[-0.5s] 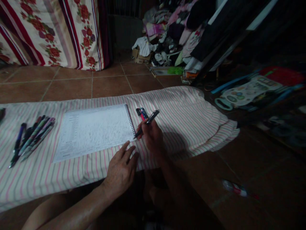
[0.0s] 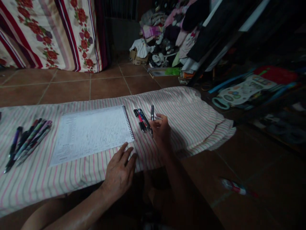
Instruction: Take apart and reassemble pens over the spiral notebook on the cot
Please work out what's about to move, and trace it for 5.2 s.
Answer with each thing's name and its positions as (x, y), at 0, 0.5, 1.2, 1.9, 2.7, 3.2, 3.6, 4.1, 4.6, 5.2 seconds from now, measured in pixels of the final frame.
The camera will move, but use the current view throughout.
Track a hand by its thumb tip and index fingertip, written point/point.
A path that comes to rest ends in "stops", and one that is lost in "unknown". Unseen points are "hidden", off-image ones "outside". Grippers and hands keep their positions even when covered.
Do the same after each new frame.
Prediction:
black pen: (153, 120) (155, 119) (147, 119) (144, 114) (147, 118) stops
clear pen with black grip: hidden hidden hidden hidden hidden hidden (31, 134) (61, 126) (70, 132) (85, 131)
left hand: (132, 163)/(137, 156) (130, 164)/(136, 156) (129, 165)/(136, 157) (126, 164)/(132, 157) (33, 147)/(34, 143) (23, 150)/(28, 141) (32, 139)/(32, 132) (68, 133)/(68, 128) (81, 133)/(79, 130) (74, 132)/(77, 131)
right hand: (150, 120)/(156, 115) (155, 123)/(156, 116) (152, 122)/(148, 118) (145, 116)/(142, 112) (90, 142)/(84, 140) (88, 141)/(81, 139) (89, 139)/(81, 137) (86, 137)/(80, 134) (90, 132)/(92, 132) (102, 125)/(103, 124)

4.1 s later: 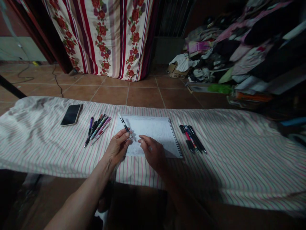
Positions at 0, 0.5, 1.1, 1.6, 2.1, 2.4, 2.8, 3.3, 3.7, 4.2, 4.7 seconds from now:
clear pen with black grip: (126, 127) (130, 133) (143, 136) (144, 143) stops
left hand: (131, 134)/(129, 129) (139, 137)/(136, 133) (136, 135)/(138, 134) (146, 146)/(146, 147) (143, 147)/(144, 139) (143, 147)/(144, 142) (143, 147)/(144, 144) stops
right hand: (143, 141)/(138, 137) (146, 138)/(145, 138) (156, 135)/(155, 133) (157, 136)/(156, 135) (155, 135)/(154, 136) (155, 136)/(153, 137) (156, 136)/(153, 136) (155, 136)/(153, 137) stops

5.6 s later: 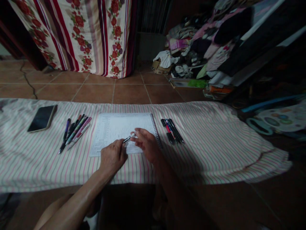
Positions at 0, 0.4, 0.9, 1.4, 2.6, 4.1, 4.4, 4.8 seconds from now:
right hand: (136, 131)/(135, 130) (136, 132)/(135, 130) (137, 132)/(135, 132) (138, 131)/(136, 130) (139, 130)/(138, 128) (142, 129)/(141, 127) (143, 128)/(142, 128) (143, 128)/(143, 130)

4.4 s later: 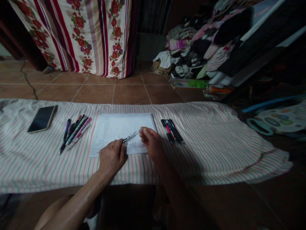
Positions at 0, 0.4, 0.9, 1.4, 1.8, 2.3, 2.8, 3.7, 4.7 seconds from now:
small clear pen tip: (141, 130) (142, 131) (141, 131) (148, 128) (150, 131) (151, 133) (151, 134) hidden hidden
right hand: (143, 128)/(142, 129) (144, 128)/(143, 130) (143, 128)/(142, 130) (149, 127)/(150, 127) (151, 132)/(150, 130) (150, 134)/(148, 133) (148, 135)/(148, 133) (141, 134)/(139, 134) (135, 138)/(134, 134)

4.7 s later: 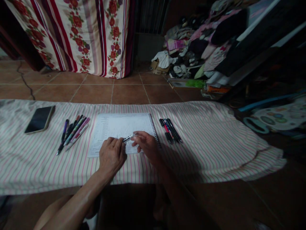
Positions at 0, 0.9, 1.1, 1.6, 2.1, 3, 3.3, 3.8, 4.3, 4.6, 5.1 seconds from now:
right hand: (133, 137)/(133, 134) (135, 134)/(134, 135) (135, 134)/(134, 136) (135, 134)/(134, 135) (138, 132)/(137, 134) (141, 133)/(138, 132) (140, 134)/(138, 134) (136, 139)/(136, 137) (139, 135)/(138, 135) stops

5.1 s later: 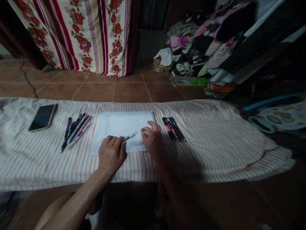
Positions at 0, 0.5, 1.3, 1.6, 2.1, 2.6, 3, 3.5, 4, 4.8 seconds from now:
clear pen with black grip: (126, 138) (126, 138) (126, 137) (126, 137) (127, 138) (123, 139) (118, 139) (117, 139) (121, 141) (125, 142)
left hand: (124, 143)/(124, 139) (125, 143)/(124, 139) (125, 142)/(124, 138) (125, 143)/(124, 138) (125, 143)/(125, 138) (122, 143)/(122, 139) (116, 144)/(116, 139) (116, 145)/(116, 139) (119, 147)/(120, 142) (123, 146)/(124, 141)
right hand: (142, 131)/(141, 131) (143, 132)/(141, 131) (140, 134)/(136, 130) (138, 135)/(134, 132) (139, 134)/(136, 133) (144, 133)/(141, 132) (150, 131)/(147, 131) (145, 133)/(143, 133) (141, 135)/(139, 135) (141, 136)/(139, 135)

